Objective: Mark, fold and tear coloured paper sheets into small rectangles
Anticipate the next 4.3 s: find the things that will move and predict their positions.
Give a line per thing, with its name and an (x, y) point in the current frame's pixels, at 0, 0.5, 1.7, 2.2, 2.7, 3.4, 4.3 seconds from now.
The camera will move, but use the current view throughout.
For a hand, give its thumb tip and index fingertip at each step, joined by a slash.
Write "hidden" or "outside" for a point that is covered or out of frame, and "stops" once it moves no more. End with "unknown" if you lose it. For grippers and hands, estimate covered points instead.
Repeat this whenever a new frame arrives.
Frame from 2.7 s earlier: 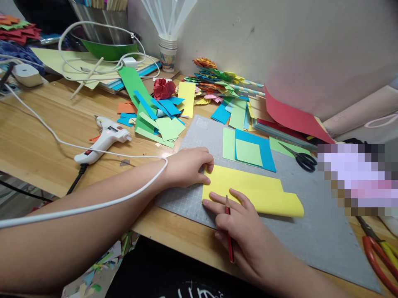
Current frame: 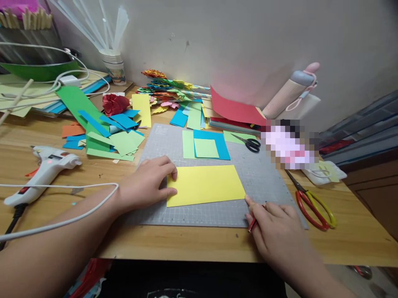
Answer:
yellow paper sheet: (205, 185) (206, 179) (206, 181) (209, 181) (207, 176) (207, 182) (209, 182)
red pencil: (255, 219) (250, 199) (226, 210) (270, 203) (246, 196) stops
left hand: (175, 189)/(176, 181) (196, 212)/(216, 201) (193, 202)/(194, 209) (191, 198)/(194, 208) (215, 216)/(223, 208) (180, 207)/(193, 206) (196, 200)/(193, 179)
right hand: (251, 212)/(245, 201) (240, 194)/(241, 202) (230, 213)/(224, 221) (271, 205)/(267, 217) (242, 202)/(240, 204) (244, 204)/(244, 210) (243, 202)/(243, 208)

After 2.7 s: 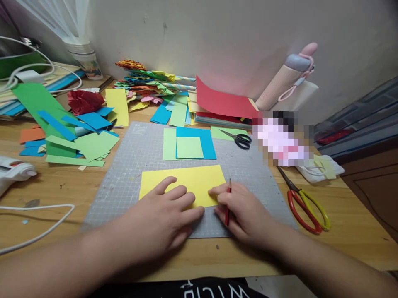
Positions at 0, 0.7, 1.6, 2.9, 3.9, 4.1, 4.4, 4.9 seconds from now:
red pencil: (228, 204) (228, 204) (228, 203) (258, 177) (242, 182) (248, 182) (232, 212) (243, 185)
left hand: (191, 229)/(201, 219) (149, 222)/(166, 219) (171, 211)/(170, 187) (160, 224)/(158, 175) (179, 219)/(182, 194) (169, 208)/(180, 197) (170, 215)/(179, 210) (160, 192)/(147, 199)
right hand: (223, 210)/(221, 213) (227, 212)/(225, 220) (225, 210)/(224, 219) (234, 176)/(247, 178) (223, 181)/(236, 183) (229, 179)/(241, 183) (219, 235)/(217, 210) (226, 191)/(236, 187)

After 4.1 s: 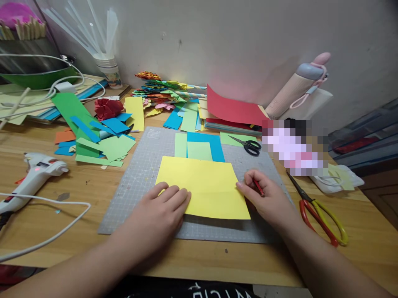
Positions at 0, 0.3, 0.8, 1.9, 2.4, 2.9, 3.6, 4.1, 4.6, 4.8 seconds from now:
yellow paper sheet: (200, 188) (197, 192) (198, 183) (198, 180) (198, 181) (199, 182) (199, 180) (198, 182) stops
red pencil: (258, 187) (242, 216) (253, 190) (221, 220) (226, 216) (264, 215) (239, 216) stops
left hand: (181, 208)/(190, 199) (182, 215)/(189, 211) (173, 192)/(160, 198) (188, 198)/(204, 198) (186, 198)/(202, 198) (186, 199)/(202, 199) (189, 208)/(204, 205) (163, 204)/(179, 203) (123, 200)/(153, 203) (120, 196)/(147, 203)
right hand: (239, 183)/(251, 188) (229, 237)/(227, 213) (235, 195)/(246, 192) (220, 217)/(213, 226) (230, 215)/(219, 225) (276, 220)/(258, 226) (238, 222)/(229, 225) (238, 222)/(231, 228) (238, 222)/(235, 231) (239, 222)/(231, 229)

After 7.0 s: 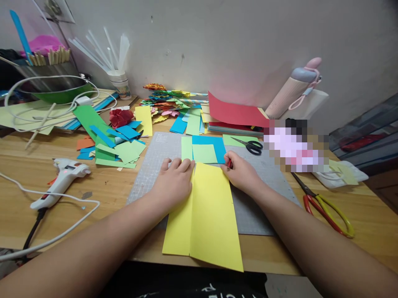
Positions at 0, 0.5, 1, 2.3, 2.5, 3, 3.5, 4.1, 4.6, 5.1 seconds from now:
yellow paper sheet: (204, 211) (205, 191) (206, 190) (208, 190) (216, 192) (237, 187) (234, 192) (233, 190) (234, 190) (235, 186)
narrow yellow paper strip: hidden hidden hidden hidden (189, 186) (188, 188) (185, 192) (175, 114) (186, 118) (195, 122)
red pencil: (230, 163) (246, 164) (235, 164) (244, 192) (246, 194) (271, 195) (234, 170) (243, 173) (242, 174) (255, 163)
right hand: (223, 166)/(228, 164) (229, 161)/(240, 164) (225, 166)/(231, 165) (231, 192)/(240, 192) (232, 194)/(242, 195) (253, 187)/(267, 193) (224, 172)/(225, 171) (228, 171)/(227, 168) (229, 172)/(226, 170) (240, 160)/(242, 157)

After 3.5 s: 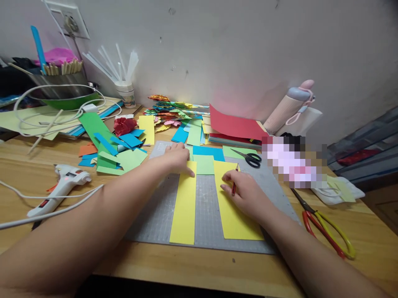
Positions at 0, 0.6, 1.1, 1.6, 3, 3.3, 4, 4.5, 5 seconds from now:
yellow paper sheet: (234, 205) (233, 203) (234, 203) (235, 198) (203, 147) (200, 193) (214, 203) (199, 189) (197, 183)
narrow yellow paper strip: (185, 202) (178, 125) (188, 130) (197, 133) stops
red pencil: (234, 182) (243, 186) (242, 188) (254, 177) (260, 172) (251, 172) (237, 170) stops
left hand: (194, 175)/(189, 161) (164, 132)/(163, 134) unknown
right hand: (224, 184)/(225, 183) (228, 183)/(227, 180) (229, 184)/(226, 182) (240, 173)/(242, 169) (250, 171)/(247, 169) unknown

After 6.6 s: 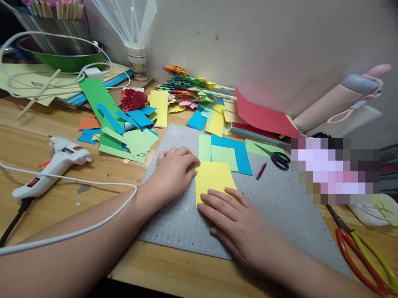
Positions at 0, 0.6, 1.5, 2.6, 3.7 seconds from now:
left hand: (195, 169)/(200, 165) (191, 166)/(199, 165) (199, 174)/(198, 165) (199, 174)/(198, 165) (202, 178)/(199, 165)

